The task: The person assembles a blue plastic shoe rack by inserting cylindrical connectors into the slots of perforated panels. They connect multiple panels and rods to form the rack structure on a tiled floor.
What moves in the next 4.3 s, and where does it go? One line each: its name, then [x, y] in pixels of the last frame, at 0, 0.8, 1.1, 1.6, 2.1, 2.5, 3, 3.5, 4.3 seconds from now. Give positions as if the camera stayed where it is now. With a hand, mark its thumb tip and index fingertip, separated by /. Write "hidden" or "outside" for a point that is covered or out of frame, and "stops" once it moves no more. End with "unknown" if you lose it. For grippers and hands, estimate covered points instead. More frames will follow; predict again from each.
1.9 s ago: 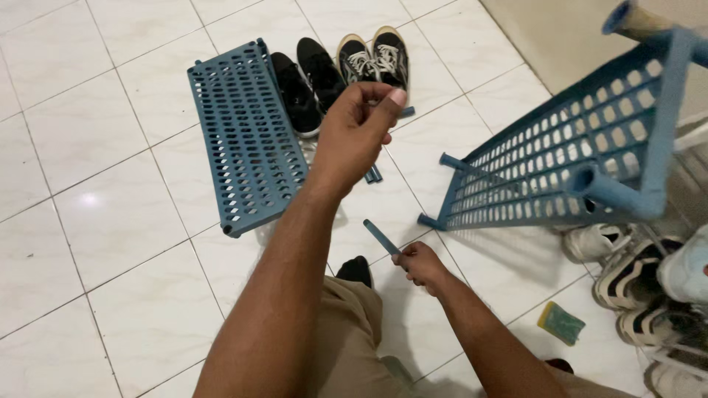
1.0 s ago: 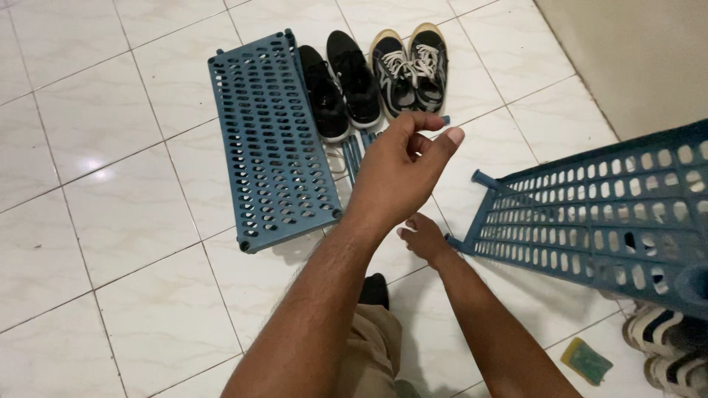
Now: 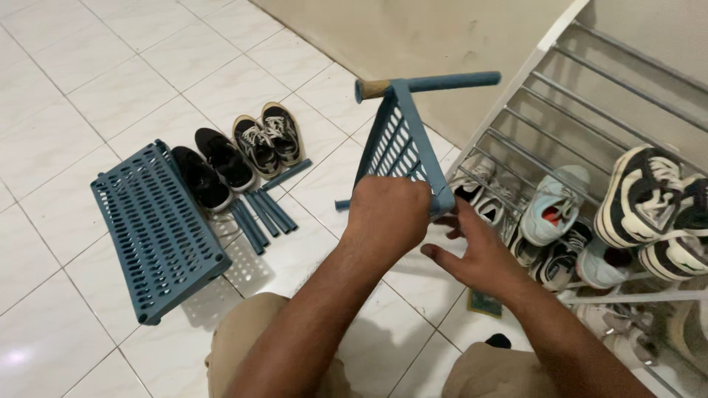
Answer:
blue perforated rack panel with legs: [396, 149] [416, 183] [427, 214] [399, 195] [404, 180] [391, 196] [397, 201] [401, 201] [400, 206]
short blue flanged foot connector: [434, 202] [483, 230] [483, 244] [463, 224] [453, 211] [452, 230] [446, 227] stops
short blue flanged foot connector: hidden hidden hidden hidden [433, 141] [392, 124] [401, 127] [409, 131] [406, 133]
left hand: [414, 207]/[413, 206] [486, 243]/[495, 212] [446, 239]/[453, 171] [383, 217]/[390, 208] [414, 227]/[408, 184] [429, 249]/[438, 200] [430, 245]/[436, 203] [429, 244]/[435, 200] [422, 238]/[428, 196]
right hand: [425, 248]/[437, 198] [476, 222]/[483, 187] [467, 226]/[461, 194] [496, 188]/[470, 198] [461, 206]/[449, 218] [453, 195]/[448, 231] [453, 198]/[446, 227] [453, 202]/[450, 218] [452, 205]/[443, 233]

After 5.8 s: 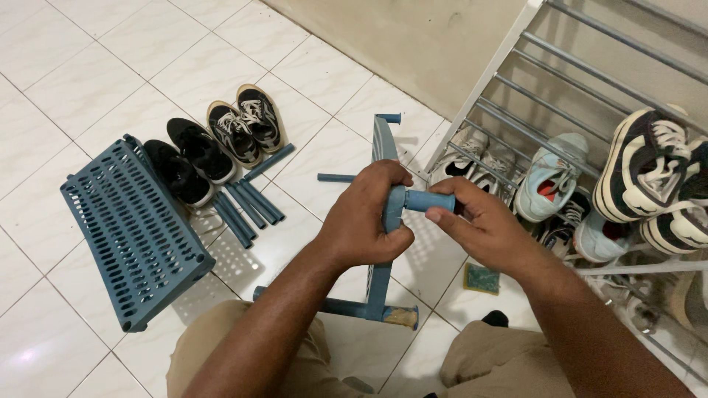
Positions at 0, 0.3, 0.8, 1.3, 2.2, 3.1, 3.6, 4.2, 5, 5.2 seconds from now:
short blue flanged foot connector: [429, 202] [428, 202] [431, 202] [429, 205] [432, 206] [431, 207] [435, 205] [430, 207] [445, 201] [454, 189]
right hand: [433, 214]/[430, 202] [438, 209]/[428, 204] [434, 211]/[428, 205] [451, 191]/[429, 208] [450, 193]/[432, 205] [444, 199]/[431, 214] [435, 212]/[429, 205] [441, 200]/[436, 214] [444, 220]/[442, 195] [451, 205]/[452, 178]

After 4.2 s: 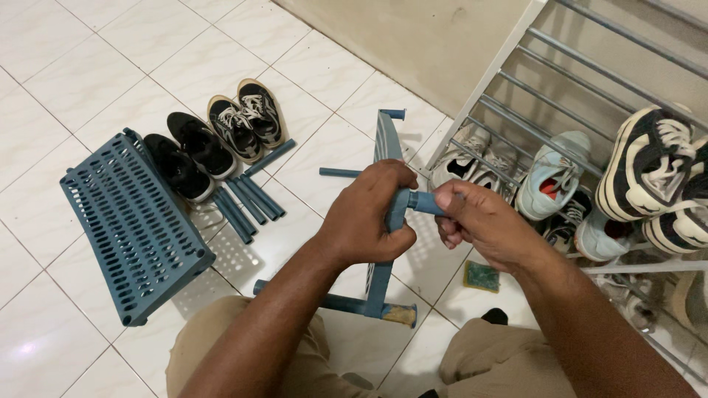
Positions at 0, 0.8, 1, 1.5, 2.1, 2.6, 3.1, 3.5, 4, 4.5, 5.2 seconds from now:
blue perforated rack panel with legs: [386, 193] [386, 192] [387, 192] [391, 171] [381, 178] [382, 170] [382, 170] [382, 170] [382, 170] [393, 182] [404, 188]
short blue flanged foot connector: [433, 203] [451, 199] [462, 187] [472, 177] [445, 201] [342, 204] [311, 246] [304, 221] hidden hidden [243, 177]
short blue flanged foot connector: [395, 114] [398, 115] [398, 105] [393, 73] [393, 79] [392, 77] [392, 77] [392, 77] [392, 77] [404, 76] [386, 36]
left hand: [401, 225]/[411, 182] [396, 220]/[404, 177] [397, 222]/[404, 182] [415, 258]/[424, 224] [395, 283]/[396, 246] [274, 157]/[254, 148] [240, 155]/[222, 150] [240, 160]/[220, 153] [242, 159]/[223, 152] [258, 159]/[238, 151] [369, 122]/[310, 106]
right hand: [444, 196]/[438, 211] [447, 217]/[445, 192] [454, 202]/[456, 175] [461, 190]/[463, 168] [441, 214]/[447, 192] [357, 212]/[359, 206] [327, 254]/[333, 261] [320, 230]/[325, 237] [315, 189]/[324, 181] [395, 191]/[407, 188] [420, 241]/[429, 237]

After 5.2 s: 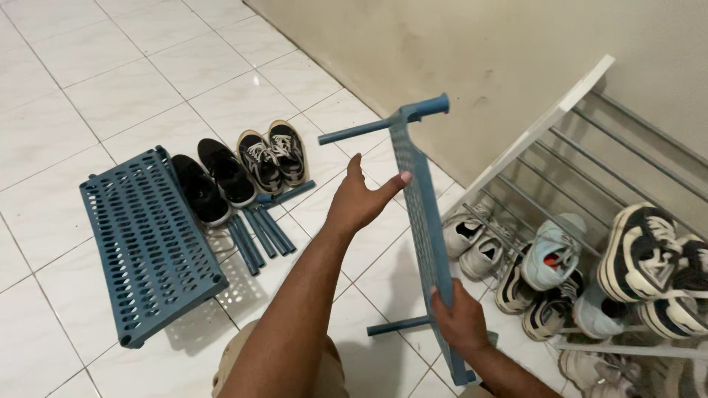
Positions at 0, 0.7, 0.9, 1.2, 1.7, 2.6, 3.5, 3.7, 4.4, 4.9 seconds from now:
blue perforated rack panel with legs: [426, 238] [438, 214] [448, 204] [453, 203] [444, 199] [436, 191] [445, 188] [452, 189] [452, 188] [459, 190]
short blue flanged foot connector: [430, 106] [462, 227] [479, 236] [494, 253] [480, 263] [471, 263] [464, 259] [480, 266] [475, 261] [479, 268]
left hand: [410, 176]/[354, 152] [416, 220]/[418, 181] [425, 236]/[430, 199] [448, 258]/[435, 201] [457, 261]/[470, 240] [447, 262]/[460, 235] [441, 249]/[454, 228] [443, 255]/[460, 228] [444, 261]/[459, 224] [441, 256]/[463, 227]
right hand: [433, 290]/[441, 288] [509, 267]/[484, 252] [524, 242]/[482, 237] [506, 235]/[484, 245] [478, 236]/[473, 258] [472, 226]/[461, 256] [472, 231]/[467, 250] [476, 225]/[464, 253] [451, 262]/[448, 276] [451, 279]/[458, 271]

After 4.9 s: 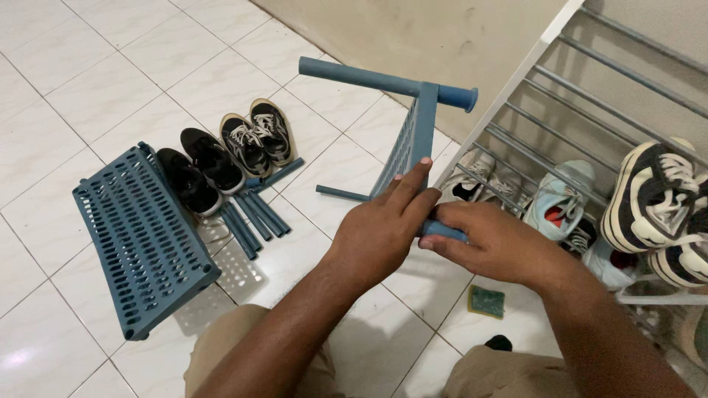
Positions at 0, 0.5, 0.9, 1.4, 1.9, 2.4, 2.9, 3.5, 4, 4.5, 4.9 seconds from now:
short blue flanged foot connector: [445, 230] [426, 223] [443, 225] [429, 224] [444, 225] stops
left hand: [414, 222]/[432, 189] [405, 214]/[424, 180] [403, 218]/[425, 184] [406, 216]/[423, 182] [406, 214]/[426, 182] [403, 214]/[424, 180] [407, 214]/[428, 181] [409, 219]/[429, 186] [407, 220]/[418, 205] [401, 223]/[415, 213] [401, 221]/[414, 212]
right hand: [425, 244]/[434, 236] [418, 235]/[429, 208] [429, 229]/[426, 231] [420, 241]/[427, 209] [431, 230]/[427, 226] [425, 239]/[431, 217] [428, 237]/[431, 226] [434, 225]/[437, 244] [422, 245]/[437, 213] [435, 226]/[438, 243] [426, 242]/[435, 221]

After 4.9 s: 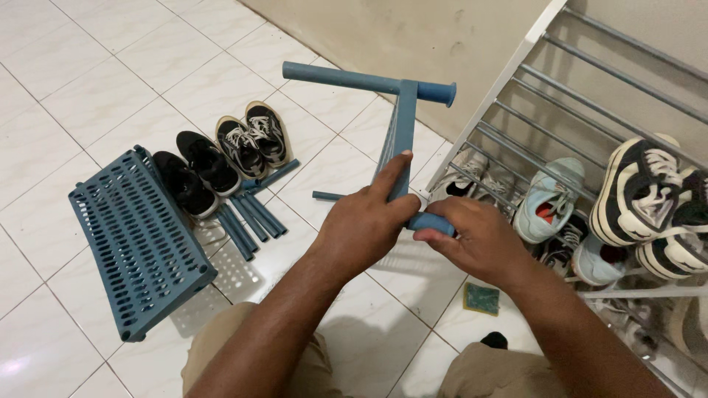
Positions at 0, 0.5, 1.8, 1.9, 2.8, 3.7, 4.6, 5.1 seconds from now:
blue perforated rack panel with legs: [399, 144] [394, 143] [393, 144] [393, 143] [390, 142] [390, 142] [389, 142] [381, 139]
short blue flanged foot connector: [434, 224] [433, 218] [426, 219] [430, 216] [434, 215] [435, 212] [437, 210] [448, 211]
left hand: [394, 218]/[406, 209] [395, 214]/[407, 198] [394, 212]/[403, 200] [392, 211]/[403, 199] [395, 208]/[403, 193] [395, 207]/[401, 195] [393, 205]/[405, 194] [397, 216]/[407, 160]
right hand: [418, 239]/[427, 218] [428, 229]/[431, 216] [435, 206]/[434, 229] [431, 210]/[431, 227] [427, 234]/[429, 204] [432, 218]/[427, 212] [437, 205]/[429, 207] [445, 212]/[438, 208]

